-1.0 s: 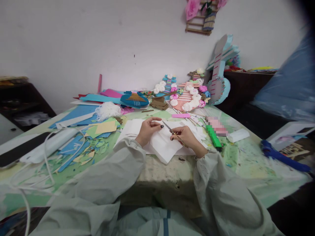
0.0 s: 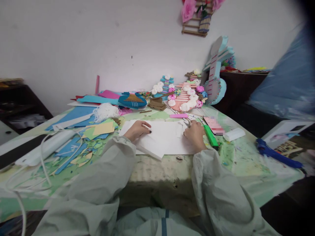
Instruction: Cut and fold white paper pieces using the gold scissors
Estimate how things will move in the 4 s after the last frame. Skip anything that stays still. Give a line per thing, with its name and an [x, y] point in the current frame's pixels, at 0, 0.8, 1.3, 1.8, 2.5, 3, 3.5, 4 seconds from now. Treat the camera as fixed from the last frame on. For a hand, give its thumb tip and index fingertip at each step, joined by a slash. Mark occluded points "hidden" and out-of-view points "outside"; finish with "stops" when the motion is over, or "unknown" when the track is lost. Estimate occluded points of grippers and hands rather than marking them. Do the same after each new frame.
white paper piece: [154, 144] [158, 139] [162, 133] [163, 129] stops
left hand: [152, 131]/[152, 127] [157, 127]/[156, 123] [159, 128]/[156, 123] [157, 127]/[154, 118] [153, 126]/[154, 117] [154, 123]/[154, 119] [156, 126]/[155, 121] [156, 127]/[151, 119]
right hand: [190, 129]/[191, 123] [167, 137]/[166, 130] [172, 130]/[173, 128] [173, 129]/[175, 131] [178, 127]/[176, 126] [177, 128]/[176, 126] [174, 130]/[173, 127] [175, 130]/[175, 128]

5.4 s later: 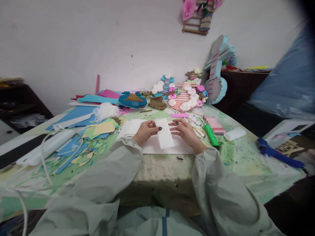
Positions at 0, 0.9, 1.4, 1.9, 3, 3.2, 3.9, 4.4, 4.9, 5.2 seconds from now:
white paper piece: [164, 134] [167, 140] [167, 140] [167, 143] [171, 137] [171, 137] [169, 128] [168, 128] [166, 130] [166, 131]
left hand: [162, 128]/[156, 126] [166, 132]/[163, 132] [166, 134]/[161, 129] [169, 135]/[163, 132] [169, 138]/[169, 136] [169, 138]/[169, 136] [168, 133]/[165, 131] stops
right hand: [176, 124]/[174, 122] [171, 129]/[173, 129] [172, 130]/[174, 128] [170, 131]/[167, 125] [176, 125]/[176, 122] [176, 125]/[176, 121] [170, 131]/[172, 123] [171, 131]/[171, 128] stops

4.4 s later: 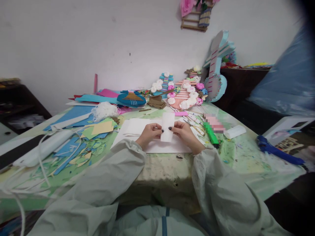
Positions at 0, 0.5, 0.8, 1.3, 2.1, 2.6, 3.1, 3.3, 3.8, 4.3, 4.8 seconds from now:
white paper piece: [167, 127] [165, 129] [165, 130] [164, 128] [163, 127] [160, 124] [162, 126] [166, 131] [167, 134] [169, 137] [169, 137]
left hand: [166, 132]/[163, 130] [167, 130]/[164, 130] [167, 131]/[165, 130] [166, 130]/[164, 129] [164, 128]/[163, 126] [162, 125]/[161, 123] [164, 128]/[163, 126] [168, 133]/[167, 131] [170, 136]/[169, 134] [171, 141]/[170, 139] [171, 139]/[169, 138]
right hand: [170, 129]/[171, 127] [169, 129]/[169, 129] [168, 128]/[169, 128] [168, 127]/[167, 128] [166, 129]/[169, 133] [168, 127]/[172, 133] [169, 125]/[169, 130] [168, 130]/[166, 131] [169, 128]/[168, 127] [173, 123]/[173, 124] [172, 123]/[173, 126]

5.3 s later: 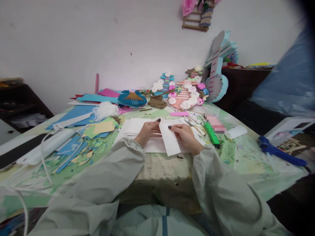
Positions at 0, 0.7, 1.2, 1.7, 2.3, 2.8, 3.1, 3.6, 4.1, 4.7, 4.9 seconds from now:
white paper piece: [169, 138] [163, 138] [156, 133] [156, 130] [162, 127] [164, 127] [168, 128] [164, 128] stops
left hand: [162, 122]/[164, 128] [162, 124]/[160, 126] [151, 118]/[150, 121] [149, 117]/[148, 120] [161, 125]/[158, 122] [160, 130]/[158, 122] [141, 121]/[140, 119] [135, 126]/[128, 120] [132, 126]/[131, 122] [132, 123]/[127, 122] [133, 123]/[128, 123]
right hand: [169, 129]/[168, 130] [164, 134]/[163, 136] [164, 134]/[164, 137] [167, 131]/[167, 132] [167, 135]/[167, 128] [170, 131]/[170, 122] [170, 130]/[169, 128] stops

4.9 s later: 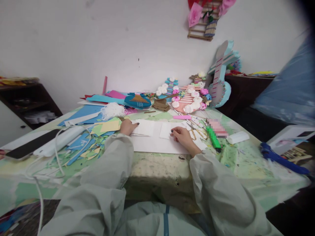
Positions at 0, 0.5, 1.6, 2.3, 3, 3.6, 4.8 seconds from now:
white paper piece: [145, 127] [144, 126] [162, 136] [168, 131] [168, 129] [167, 129] [170, 138]
left hand: [137, 124]/[133, 124] [136, 125]/[134, 124] [159, 129]/[161, 120] [161, 129]/[161, 129] [157, 125]/[159, 123] [157, 125]/[159, 124] [164, 135]/[165, 122]
right hand: [173, 132]/[171, 132] [173, 132]/[171, 132] [174, 129]/[169, 124] [174, 128]/[173, 127] [179, 130]/[177, 126] [180, 132]/[178, 130] [175, 128]/[172, 129]

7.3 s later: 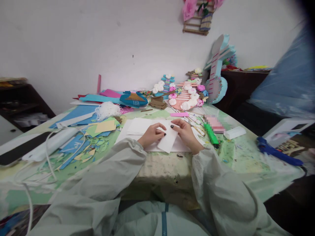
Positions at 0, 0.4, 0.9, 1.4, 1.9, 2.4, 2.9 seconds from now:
white paper piece: [168, 138] [168, 138] [169, 137] [171, 136] [172, 135] [172, 135] [171, 129]
left hand: [167, 135]/[166, 131] [167, 135]/[167, 131] [168, 136]/[167, 132] [168, 136]/[168, 139] [170, 136]/[164, 142] [168, 135]/[160, 140] [166, 130]/[165, 136]
right hand: [172, 127]/[172, 123] [171, 127]/[172, 124] [174, 124]/[175, 124] [175, 123]/[177, 123] [177, 122]/[179, 123] [177, 122]/[179, 122] [170, 129]/[170, 124]

